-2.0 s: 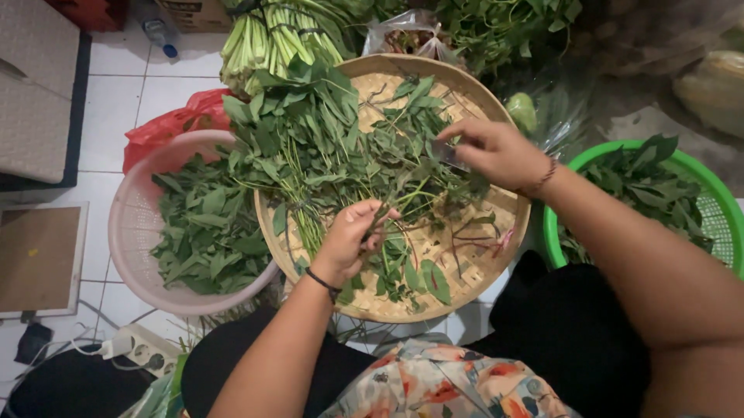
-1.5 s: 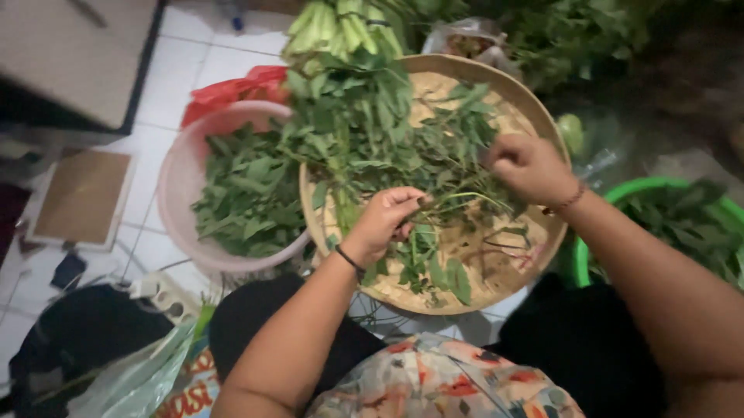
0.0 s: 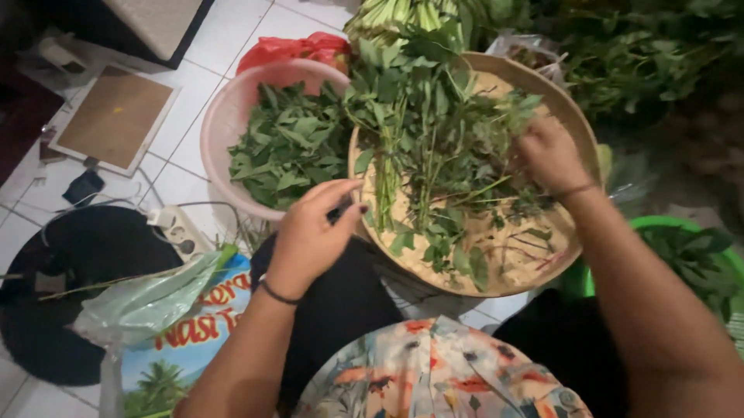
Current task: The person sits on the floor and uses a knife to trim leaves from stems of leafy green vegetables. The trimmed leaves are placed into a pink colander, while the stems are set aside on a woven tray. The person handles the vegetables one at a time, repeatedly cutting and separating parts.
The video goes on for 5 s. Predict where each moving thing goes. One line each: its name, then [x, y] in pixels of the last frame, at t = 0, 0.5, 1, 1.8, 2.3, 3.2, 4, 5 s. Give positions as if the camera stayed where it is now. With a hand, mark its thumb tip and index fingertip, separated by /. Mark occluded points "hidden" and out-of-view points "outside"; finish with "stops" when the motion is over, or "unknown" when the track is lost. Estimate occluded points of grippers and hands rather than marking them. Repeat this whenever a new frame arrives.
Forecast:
thick green leafy stem: [511, 130] [539, 126] [456, 150] [453, 155] [458, 168] [455, 162] stops
left hand: [358, 208]/[359, 181] [493, 189]/[500, 168] [456, 168]/[459, 159] [457, 178]/[454, 170] [468, 197]/[464, 180] [463, 201]/[460, 182] [457, 192]/[453, 175] [454, 198]/[454, 182]
right hand: [523, 143]/[517, 141] [545, 156]/[538, 142] [475, 222]/[475, 182] [508, 182]/[515, 177] [506, 186]/[516, 184] [542, 170]/[547, 166] [520, 177]/[513, 168] [594, 165]/[575, 170]

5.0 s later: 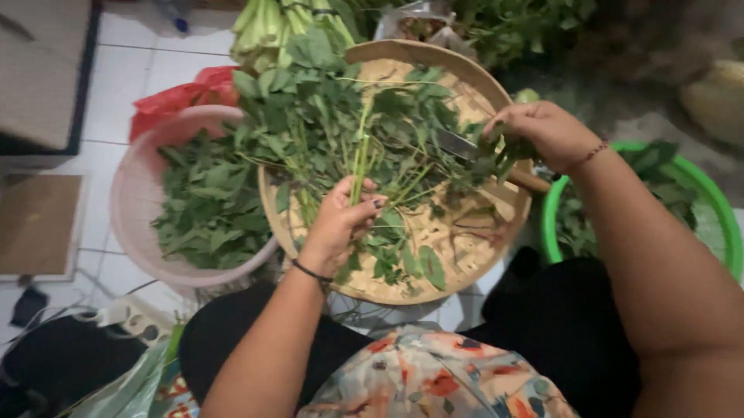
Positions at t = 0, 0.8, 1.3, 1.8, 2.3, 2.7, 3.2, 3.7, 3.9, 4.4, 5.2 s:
thick green leafy stem: [360, 165] [389, 182] [355, 175] [373, 168] [408, 181] [457, 226] [415, 252] [392, 263] stops
slender branching leafy stem: hidden hidden hidden hidden hidden hidden hidden hidden hidden [353, 154] [395, 163]
small handful of green leaves: [494, 157] [472, 199] hidden hidden hidden hidden hidden hidden hidden hidden hidden
green leaf sprig: hidden hidden hidden hidden [465, 129] [520, 160] hidden hidden hidden hidden hidden
left hand: [376, 205]/[372, 188] [408, 209]/[401, 191] [378, 200]/[376, 177] [374, 194]/[379, 184] [382, 221]/[387, 230] [406, 243]/[413, 243] [412, 264]/[403, 258] [351, 220]/[340, 215] [326, 205]/[318, 197] [332, 190]/[329, 178] [355, 197]/[329, 171]
right hand: [505, 125]/[489, 134] [450, 173]/[446, 181] [246, 158]/[242, 141] [419, 228]/[416, 227] [475, 134]/[464, 116] [533, 108]/[529, 108] [556, 154]/[560, 138] [414, 212]/[394, 192] [425, 217]/[418, 195] [389, 197]/[380, 191] [413, 174]/[407, 164]

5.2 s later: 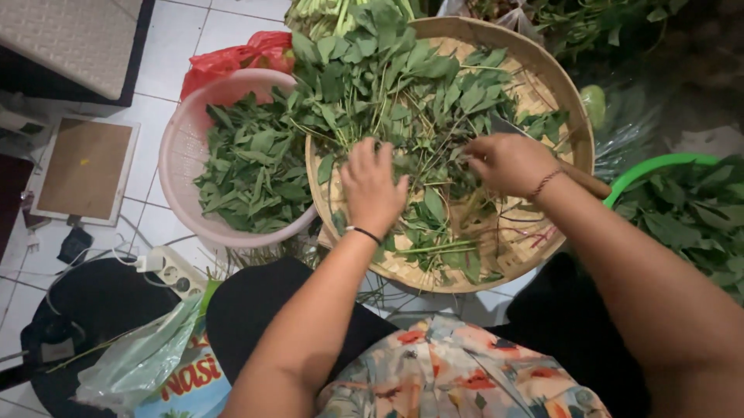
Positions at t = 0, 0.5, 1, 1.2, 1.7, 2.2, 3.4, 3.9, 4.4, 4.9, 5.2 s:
slender branching leafy stem: [455, 149] [480, 158] [465, 118] [437, 126] [413, 132] [401, 131] [432, 138] [445, 152] stops
handful of dark green leaves: hidden hidden hidden hidden hidden hidden hidden hidden hidden [543, 125] [570, 130]
left hand: [405, 179]/[384, 149] [394, 168]/[391, 162] [426, 180]/[428, 171] [422, 174]/[407, 153] [427, 172]/[428, 167] [418, 168]/[421, 160] [421, 172]/[433, 172] [432, 182]/[443, 182] [436, 190]/[446, 188] stops
right hand: [471, 163]/[465, 153] [496, 165]/[491, 154] [459, 158]/[456, 166] [461, 162]/[468, 171] [444, 189]/[438, 173] [455, 228]/[455, 229] [514, 117]/[508, 109] [558, 103]/[547, 101] [464, 173]/[464, 167] [553, 96]/[548, 92] [592, 78]/[579, 78]

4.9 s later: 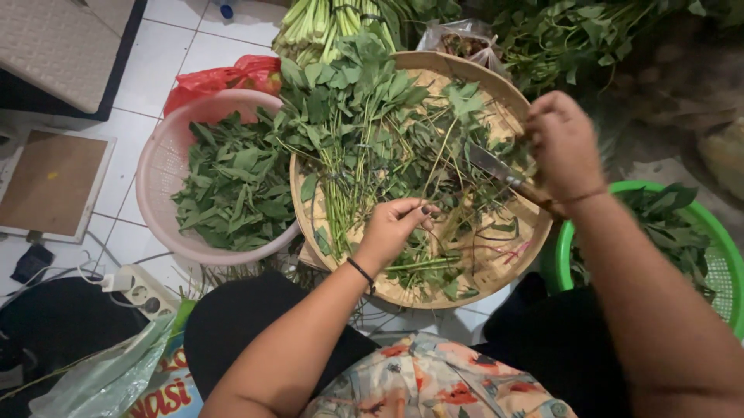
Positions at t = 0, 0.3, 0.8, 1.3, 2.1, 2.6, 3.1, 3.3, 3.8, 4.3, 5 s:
slender branching leafy stem: [436, 176] [435, 176] [443, 180] [441, 187] [415, 169] [424, 174] [434, 191] [438, 189] [451, 196] [460, 202] [415, 169]
handful of dark green leaves: [525, 149] [549, 154] hidden hidden [457, 144] [450, 100] [290, 130] hidden hidden hidden hidden
left hand: [425, 209]/[433, 210] [424, 209]/[433, 209] [425, 214]/[437, 219] [425, 214]/[434, 226] [411, 193]/[424, 201] [425, 194]/[435, 199] [430, 203]/[436, 211] [434, 206]/[440, 214] [437, 209]/[449, 215] [440, 209]/[452, 213] [411, 180]/[425, 178]
right hand: [534, 123]/[529, 119] [568, 108]/[556, 108] [489, 154]/[482, 150] [484, 165]/[483, 157] [466, 133]/[468, 130] [451, 67]/[443, 65] [309, 136]/[299, 125] [428, 130]/[413, 129] [495, 173]/[491, 168] [606, 146]/[600, 141] [486, 227]/[486, 224]

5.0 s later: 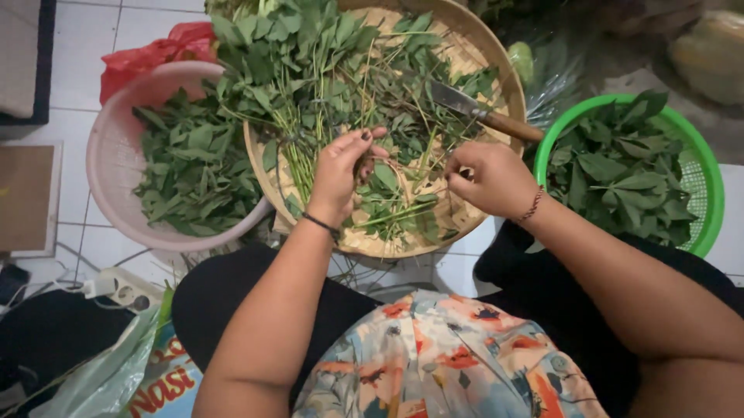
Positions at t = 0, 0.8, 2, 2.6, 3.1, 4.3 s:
forked green leafy stem: hidden hidden [407, 57] [355, 86] [366, 97] [349, 103]
left hand: [367, 138]/[382, 133] [174, 274]/[181, 274] [331, 172]/[331, 157] [365, 126]/[368, 113] [355, 136]/[369, 122] [349, 130]/[356, 130]
right hand: [452, 176]/[452, 173] [483, 143]/[475, 129] [432, 92]/[430, 52] [390, 172]/[386, 140] [404, 147]/[393, 138] [414, 165]/[405, 157]

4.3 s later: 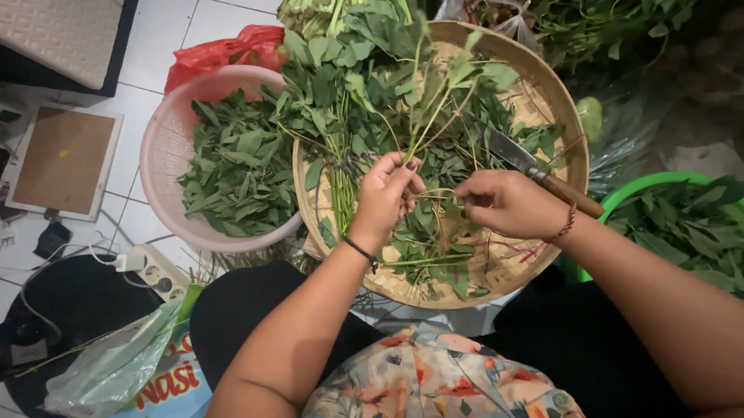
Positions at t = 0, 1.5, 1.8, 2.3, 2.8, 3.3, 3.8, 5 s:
forked green leafy stem: [415, 139] [435, 147] [434, 147] [442, 148] [444, 149] [487, 193] [479, 200] [437, 143]
handful of broad green leaves: hidden hidden hidden [523, 153] [550, 139] [580, 123] hidden [585, 216]
left hand: [410, 165]/[417, 165] [424, 182]/[429, 184] [425, 182]/[428, 184] [425, 179]/[432, 187] [423, 180]/[433, 190] [447, 208]/[452, 220] [454, 210]/[460, 220] [442, 178]/[447, 166]
right hand: [468, 209]/[459, 199] [500, 155]/[491, 143] [495, 170]/[493, 165] [553, 121]/[547, 119] [517, 152]/[510, 146] [598, 114]/[588, 116] [499, 177]/[495, 169] [581, 168]/[568, 174]

